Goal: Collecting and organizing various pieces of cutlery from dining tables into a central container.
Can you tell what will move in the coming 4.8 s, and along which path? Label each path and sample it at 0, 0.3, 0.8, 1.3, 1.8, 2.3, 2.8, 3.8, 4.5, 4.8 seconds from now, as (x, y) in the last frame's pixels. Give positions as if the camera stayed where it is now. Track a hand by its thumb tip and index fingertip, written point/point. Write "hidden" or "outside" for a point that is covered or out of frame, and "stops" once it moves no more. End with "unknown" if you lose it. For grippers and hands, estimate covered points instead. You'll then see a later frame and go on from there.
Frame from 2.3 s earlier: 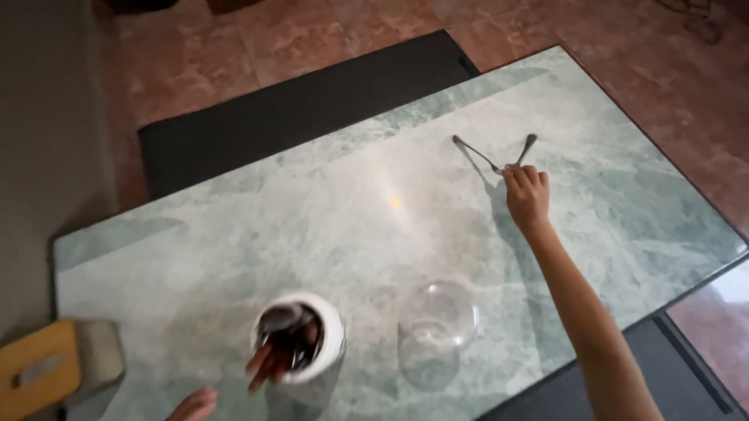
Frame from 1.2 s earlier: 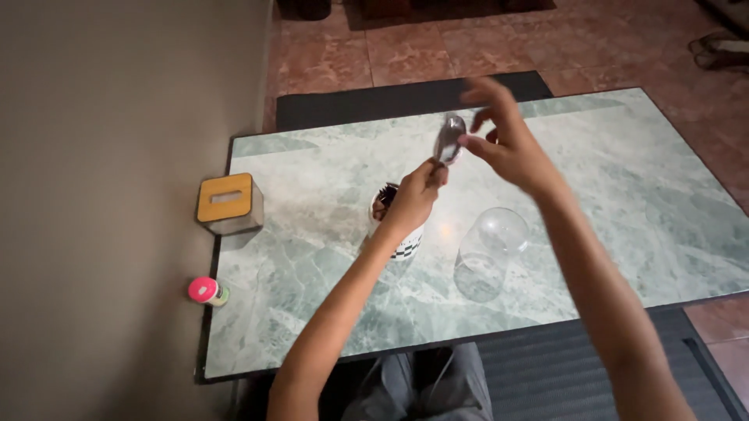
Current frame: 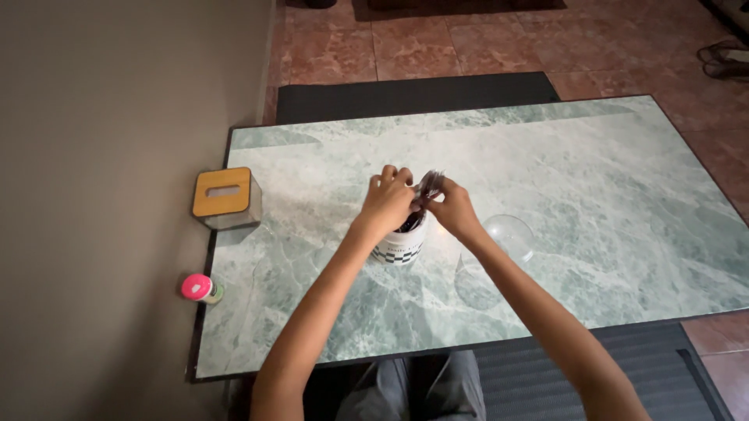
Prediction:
metal spoon and fork: (427, 192) (409, 185) (403, 200) (404, 205) (406, 211) hidden hidden hidden hidden hidden
clear plastic dome cover: (495, 260) (495, 260) (495, 260) (495, 260) (453, 194) (399, 190) (395, 194) (401, 190) (210, 202) (199, 207)
white checkered cutlery holder: (399, 239) (399, 239) (399, 239) (399, 239) (395, 239) (397, 242) (400, 244) (388, 230) (233, 246) (224, 248)
left hand: (415, 206)/(412, 196) (405, 203)/(396, 186) (396, 194)/(394, 193) (415, 211)/(412, 181) (364, 226)/(366, 213) (372, 235)/(365, 214) (386, 242)/(369, 214) (247, 308)/(213, 290) (244, 300)/(225, 285) (243, 303)/(219, 288)
right hand: (422, 198)/(423, 186) (411, 199)/(413, 183) (403, 214)/(410, 179) (475, 259)/(485, 208) (458, 205)/(464, 152) (392, 210)/(386, 156) (385, 221)/(375, 168) (393, 248)/(410, 210) (240, 263)/(255, 210) (243, 251)/(258, 213)

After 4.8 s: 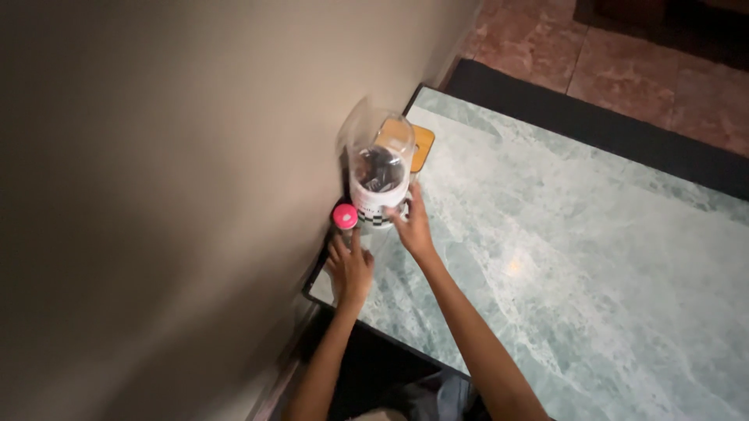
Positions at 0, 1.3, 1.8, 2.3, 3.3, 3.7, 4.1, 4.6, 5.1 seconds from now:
clear plastic dome cover: (382, 150) (378, 170) hidden hidden hidden hidden hidden hidden hidden
right hand: (393, 208)/(422, 180) (557, 399)/(600, 401) outside unknown

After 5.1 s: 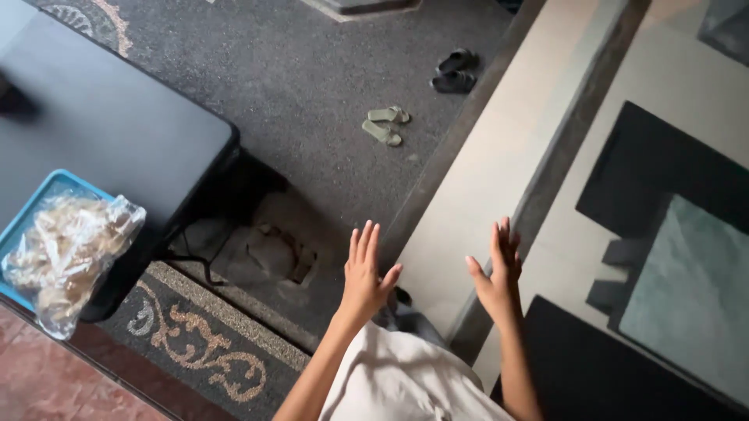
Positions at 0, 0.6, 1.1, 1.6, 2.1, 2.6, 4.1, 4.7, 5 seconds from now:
left hand: (399, 268)/(375, 228) (441, 96)/(419, 58) outside outside outside outside outside outside outside
right hand: (469, 260)/(496, 227) (486, 97)/(509, 61) outside outside outside outside outside outside outside

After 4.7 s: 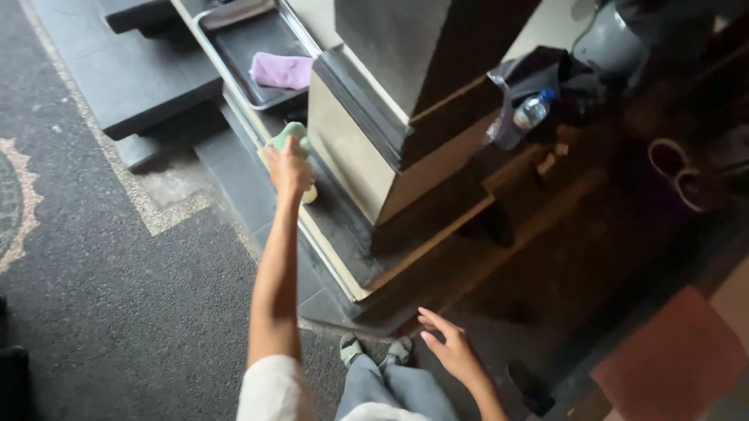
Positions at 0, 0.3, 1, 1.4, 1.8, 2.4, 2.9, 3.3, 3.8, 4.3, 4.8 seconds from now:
green cloth: (289, 141) (339, 223) (534, 162) (477, 230) (497, 200) (556, 53) (504, 100) (504, 106) stops
spray bottle: (304, 185) (373, 181) (509, 174) (480, 137) (476, 126) (480, 137) stops
clear plastic bag of trash: (503, 117) (503, 117) (503, 117) (503, 117) (503, 117) (503, 117) (503, 117) (503, 117) (503, 117) (490, 80) (566, 81)
left hand: (304, 168)/(297, 148) (337, 249)/(337, 229) (496, 188)/(492, 181) (452, 260)/(446, 252) (477, 231)/(468, 222) (532, 223)/(520, 197) (452, 300)/(437, 283) (360, 336)/(350, 313) (417, 295)/(411, 277) (443, 309)/(433, 296) (479, 257)/(469, 240)
right hand: (425, 337)/(424, 310) (412, 313)/(411, 286) (500, 177)/(499, 164) (482, 138)/(472, 130) (486, 131)/(482, 127) (520, 100)/(532, 82) (508, 127)/(509, 118) (504, 178)/(506, 169) (504, 90)/(505, 68) (494, 73)/(493, 74) (588, 85)/(593, 69)

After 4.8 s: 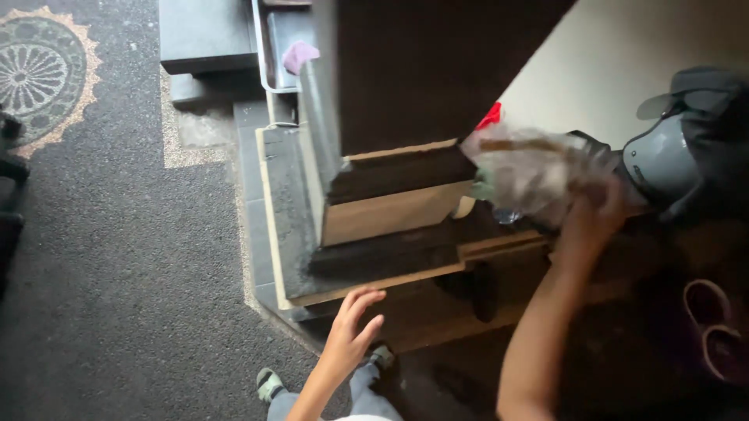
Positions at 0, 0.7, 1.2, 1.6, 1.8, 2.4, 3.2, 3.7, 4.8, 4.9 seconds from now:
clear plastic bag of trash: (532, 173) outside outside outside outside outside outside outside hidden hidden
left hand: (379, 318)/(379, 295) (64, 319)/(35, 287) outside outside outside outside outside outside outside outside
right hand: (576, 187)/(588, 172) (140, 276)/(133, 268) outside outside outside outside outside outside outside outside

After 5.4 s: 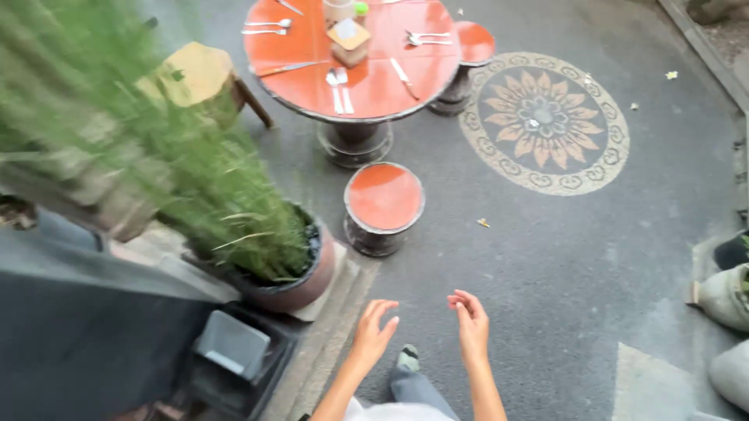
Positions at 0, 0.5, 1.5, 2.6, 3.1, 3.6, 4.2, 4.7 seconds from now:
knife with wooden handle: (404, 77) (404, 77) (397, 86) outside outside (374, 23) stops
white checkered cutlery holder: (339, 9) (339, 9) (339, 9) (339, 9) (339, 9) (340, 10) (376, 19) (377, 21)
left hand: (394, 322)/(394, 306) (432, 215)/(431, 205) (405, 107)/(394, 107) (398, 13)/(395, 10) (412, 44)/(409, 43) (412, 44)/(408, 43) (406, 37)/(402, 37) (416, 40)/(413, 42)
right hand: (459, 305)/(457, 293) (486, 198)/(481, 192) (469, 42)/(463, 41) outside (338, 7)/(332, 8) (349, 16)/(344, 10) (395, 22)/(388, 18) (416, 10)/(410, 6)

